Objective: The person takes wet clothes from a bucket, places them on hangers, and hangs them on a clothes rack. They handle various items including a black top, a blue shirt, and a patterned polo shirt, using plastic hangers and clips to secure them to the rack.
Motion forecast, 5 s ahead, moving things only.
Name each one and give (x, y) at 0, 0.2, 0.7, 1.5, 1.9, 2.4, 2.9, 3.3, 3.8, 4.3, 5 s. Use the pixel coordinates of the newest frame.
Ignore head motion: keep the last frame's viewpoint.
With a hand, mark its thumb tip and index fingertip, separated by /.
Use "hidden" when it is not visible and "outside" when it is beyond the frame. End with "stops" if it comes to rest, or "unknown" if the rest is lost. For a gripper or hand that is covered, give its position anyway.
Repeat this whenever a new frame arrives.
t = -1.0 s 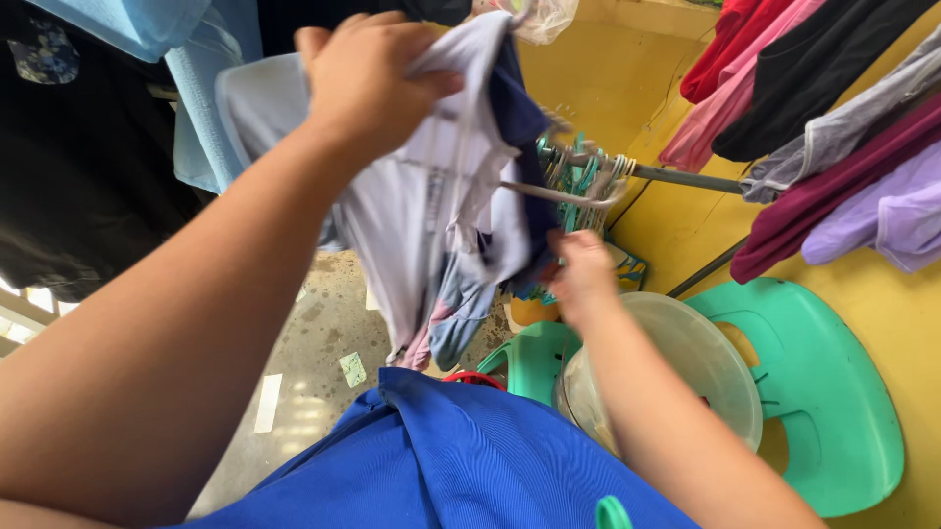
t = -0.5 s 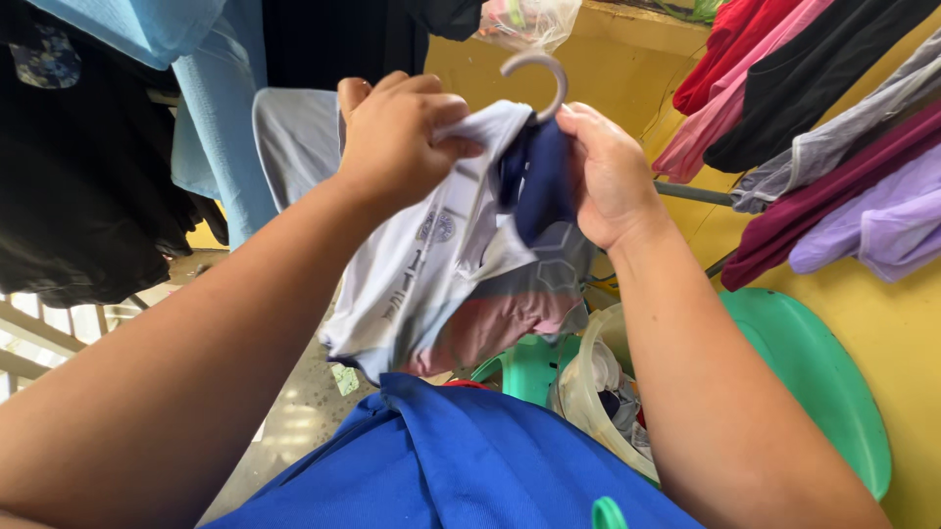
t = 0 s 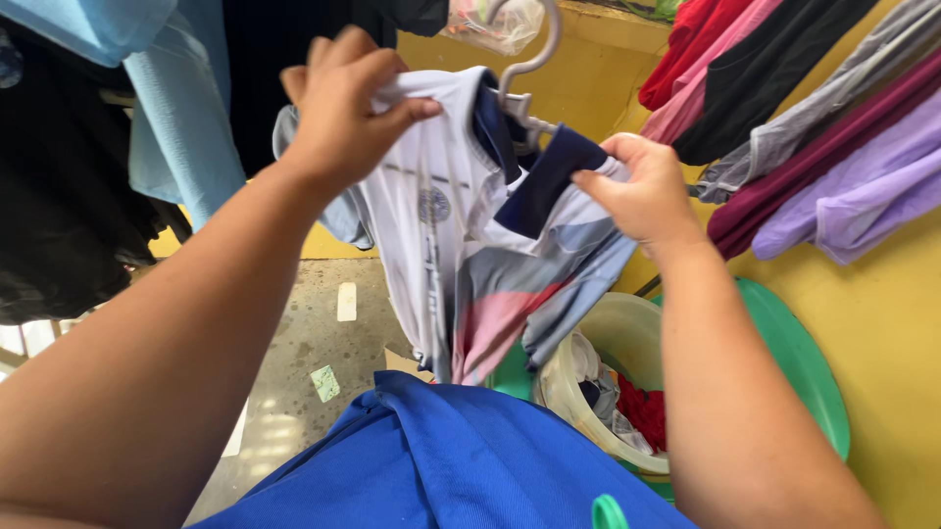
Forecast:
patterned polo shirt with navy collar: (478, 228) (477, 223) (481, 219) (505, 242) (497, 247) (510, 256) (560, 148) outside outside outside (224, 107)
pale grey plastic hanger: (515, 118) (537, 103) (550, 99) (544, 131) (531, 121) (541, 129) outside outside hidden hidden hidden
black short-sleeved top: (279, 51) (279, 51) (279, 51) (279, 51) (279, 51) (279, 51) (298, 74) outside outside outside outside
left hand: (438, 116)/(404, 84) (406, 98)/(376, 71) (317, 30)/(320, 48) (441, 68)/(434, 68) (466, 118)/(444, 88) (478, 48)/(449, 43) outside outside outside outside (162, 13)/outside
right hand: (576, 174)/(585, 165) (617, 161)/(626, 148) (638, 160)/(645, 145) (605, 191)/(613, 172) (602, 179)/(611, 167) (610, 187)/(611, 177) (716, 6)/(727, 22) outside outside outside outside

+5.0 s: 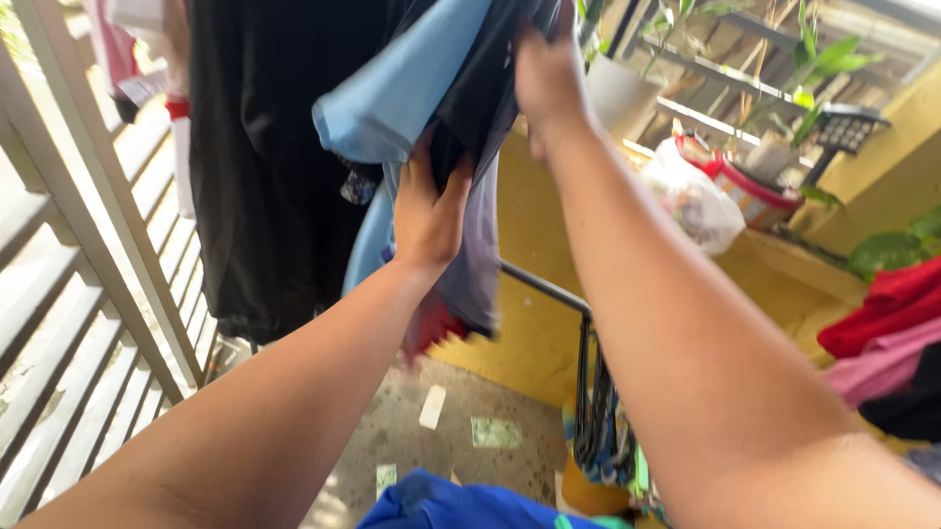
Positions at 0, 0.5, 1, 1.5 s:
patterned polo shirt with navy collar: (478, 235) (558, 247) (551, 299) (551, 299)
black short-sleeved top: (463, 125) (476, 281) stops
left hand: (467, 166)/(434, 133) (519, 387)/(480, 352) outside/(586, 503) outside/(602, 518)
right hand: (527, 34)/(546, 1) (545, 293)/(551, 292) outside outside

